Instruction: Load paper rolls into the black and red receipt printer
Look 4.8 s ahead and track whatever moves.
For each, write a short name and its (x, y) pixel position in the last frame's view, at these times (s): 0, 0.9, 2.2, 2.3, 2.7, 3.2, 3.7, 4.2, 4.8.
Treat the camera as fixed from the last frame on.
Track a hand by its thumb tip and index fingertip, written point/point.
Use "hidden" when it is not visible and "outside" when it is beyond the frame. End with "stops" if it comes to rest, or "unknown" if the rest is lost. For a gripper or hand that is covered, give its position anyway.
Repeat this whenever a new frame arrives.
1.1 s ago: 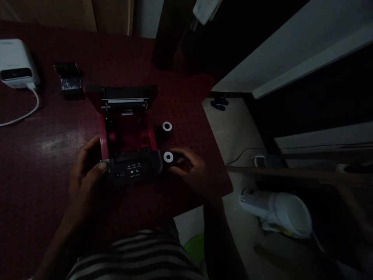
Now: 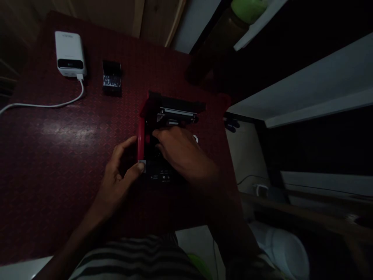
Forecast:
black and red receipt printer: (164, 142) (167, 143) (167, 150) (165, 150) (165, 149) (167, 143) (167, 144) (166, 142) (169, 145)
black paper roll with white core: hidden hidden hidden hidden hidden hidden hidden (164, 144) (195, 174)
left hand: (143, 159)/(137, 137) (141, 81)/(145, 92) (146, 158)/(139, 135) (145, 159)/(139, 134) (146, 158)/(138, 134) (149, 157)/(140, 133) (147, 159)/(140, 134) (146, 160)/(139, 135) (147, 157)/(141, 137)
right hand: (162, 143)/(152, 145) (174, 157)/(166, 164) (189, 178)/(198, 161) (184, 180)/(189, 161) (176, 184)/(183, 161) (179, 184)/(184, 160) (163, 143)/(154, 145) (164, 146)/(154, 143) (187, 177)/(183, 165)

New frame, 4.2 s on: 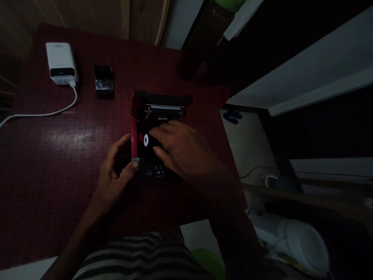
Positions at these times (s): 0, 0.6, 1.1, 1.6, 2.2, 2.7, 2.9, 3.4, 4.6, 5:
black and red receipt printer: (157, 138) (160, 142) (157, 141) (158, 140) (158, 140) (158, 139) (159, 139) (161, 141) (159, 148) (159, 147)
black paper roll with white core: (154, 141) (190, 168) (186, 165) stops
black paper roll with white core: (189, 134) (189, 134) (189, 134) (215, 136) (150, 140) (151, 139) (152, 139) (159, 141) stops
left hand: (139, 158)/(132, 135) (140, 155)/(134, 136) (138, 156)/(130, 135) (138, 157)/(130, 135) (137, 157)/(131, 136) (139, 157)/(132, 136) (139, 158)/(132, 137) (125, 94)/(133, 85) (138, 157)/(132, 135) (140, 157)/(132, 135)
right hand: (157, 143)/(147, 141) (185, 172)/(180, 160) (200, 160)/(195, 149) (204, 143)/(209, 130) (158, 140)/(149, 144) (160, 139)/(141, 143) (165, 148)/(141, 150) (168, 155)/(154, 158) (192, 166)/(190, 150) (187, 173)/(183, 162)

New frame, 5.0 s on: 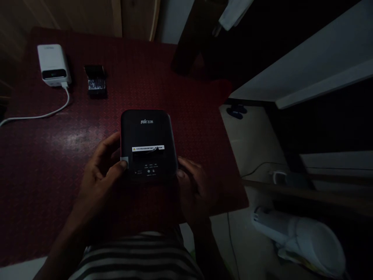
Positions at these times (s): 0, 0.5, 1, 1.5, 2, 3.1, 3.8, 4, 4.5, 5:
black and red receipt printer: (149, 145) (149, 145) (147, 137) (147, 137) (147, 138) (147, 140) (148, 136) stops
black paper roll with white core: (179, 163) (179, 163) (179, 163) (179, 163) (179, 163) (179, 164) (141, 142) (137, 139) hidden hidden
black paper roll with white core: (147, 139) (147, 139) (144, 138) (141, 137) (200, 124) (183, 132) stops
right hand: (179, 171)/(174, 160) (176, 170)/(173, 159) (151, 140)/(140, 139) (144, 140)/(137, 138) (191, 131)/(196, 119) (174, 169)/(170, 157) (150, 140)/(142, 144) (149, 136)/(142, 144) (150, 139)/(142, 143) (145, 151)/(132, 156)

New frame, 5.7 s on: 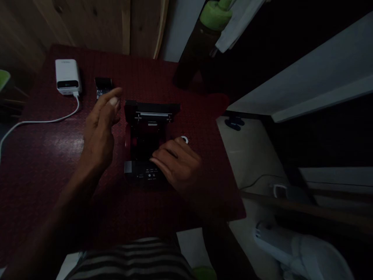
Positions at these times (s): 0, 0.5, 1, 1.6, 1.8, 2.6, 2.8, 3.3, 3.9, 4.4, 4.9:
black paper roll with white core: hidden hidden hidden hidden hidden hidden hidden (144, 142) (184, 170) (178, 170) (178, 170)
left hand: (119, 95)/(125, 93) (138, 143)/(125, 121) (138, 150)/(131, 131) (132, 159)/(129, 138) (133, 160)/(128, 139) stops
right hand: (153, 153)/(152, 163) (159, 163)/(152, 169) (149, 167)/(148, 168) (169, 184)/(177, 166) (167, 184)/(175, 166) (178, 164)/(172, 153) (149, 148)/(141, 149) (150, 146)/(142, 144) (180, 176)/(179, 165) (188, 175)/(180, 163) (181, 145)/(182, 136)

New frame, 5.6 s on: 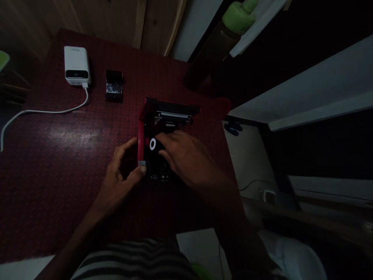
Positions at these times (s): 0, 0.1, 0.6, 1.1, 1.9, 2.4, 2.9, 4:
black and red receipt printer: (166, 144) (165, 143) (166, 143) (166, 144) (164, 152) (164, 152) (162, 152) (164, 144)
left hand: (146, 162)/(139, 139) (146, 163)/(139, 139) (148, 162)/(139, 139) (141, 148)/(133, 130) (151, 148)/(141, 130) (149, 148)/(140, 130) (146, 160)/(141, 132) (144, 161)/(140, 132)
right hand: (165, 149)/(152, 148) (164, 146)/(152, 145) (163, 145)/(147, 144) (170, 155)/(161, 164) (175, 167)/(162, 166) (176, 172)/(165, 161) (207, 174)/(201, 166) (190, 163)/(192, 149)

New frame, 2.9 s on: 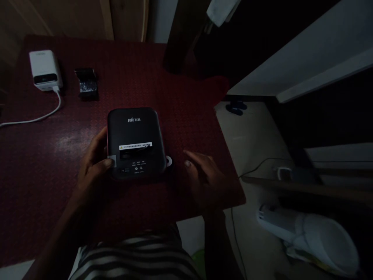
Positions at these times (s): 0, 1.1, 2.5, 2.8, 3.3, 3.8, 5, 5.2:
black and red receipt printer: (136, 145) (137, 136) (136, 135) (136, 135) (137, 136) (137, 138) (136, 138) (137, 135)
black paper roll with white core: (168, 162) (168, 162) (168, 162) (168, 162) (168, 162) (168, 162) (136, 141) (134, 137)
black paper roll with white core: (134, 135) (134, 135) (132, 134) (132, 134) (141, 133) (172, 125) stops
right hand: (187, 160)/(181, 152) (162, 151)/(167, 136) (137, 135)/(129, 132) (134, 138)/(126, 127) (148, 139)/(137, 129) (169, 129)/(174, 122) (145, 143)/(133, 138) (138, 137)/(133, 139)

